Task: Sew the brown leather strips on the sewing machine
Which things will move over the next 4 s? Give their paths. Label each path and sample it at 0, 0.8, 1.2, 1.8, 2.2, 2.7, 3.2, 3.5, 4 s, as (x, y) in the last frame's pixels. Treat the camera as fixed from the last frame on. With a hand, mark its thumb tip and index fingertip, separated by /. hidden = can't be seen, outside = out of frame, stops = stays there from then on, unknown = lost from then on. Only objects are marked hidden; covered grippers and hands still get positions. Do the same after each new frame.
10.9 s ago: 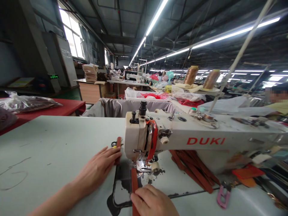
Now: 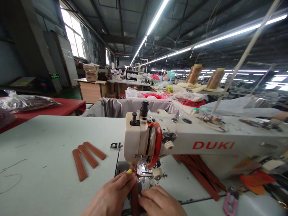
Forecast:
long brown leather strip: (135, 195) (132, 172) (133, 178) (133, 193) (134, 191) (137, 189) (135, 177) (134, 171) hidden
left hand: (127, 195)/(143, 178) (126, 163)/(133, 167) unknown

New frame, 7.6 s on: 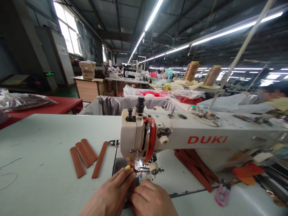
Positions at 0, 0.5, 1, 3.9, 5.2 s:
long brown leather strip: (132, 186) (131, 188) (131, 170) hidden (65, 163)
left hand: (125, 191)/(142, 174) (124, 187)/(137, 173) (120, 186)/(134, 173) outside (105, 174)/(114, 155)
right hand: (133, 196)/(131, 202) (143, 187)/(142, 185) (193, 161)/(189, 157) unknown

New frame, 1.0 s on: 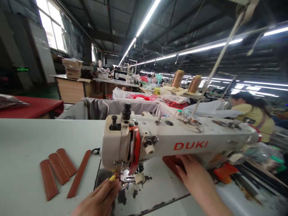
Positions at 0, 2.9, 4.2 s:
long brown leather strip: (117, 182) hidden (30, 182)
left hand: (103, 203)/(119, 185) outside (85, 191)/(97, 167)

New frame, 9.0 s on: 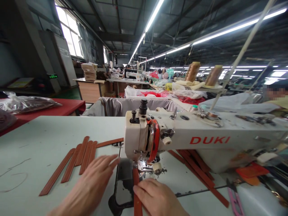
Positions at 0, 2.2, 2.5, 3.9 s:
long brown leather strip: (137, 192) (118, 186) (131, 185) hidden
left hand: (109, 172)/(122, 160) (118, 192)/(114, 190) (136, 184)/(128, 198) unknown

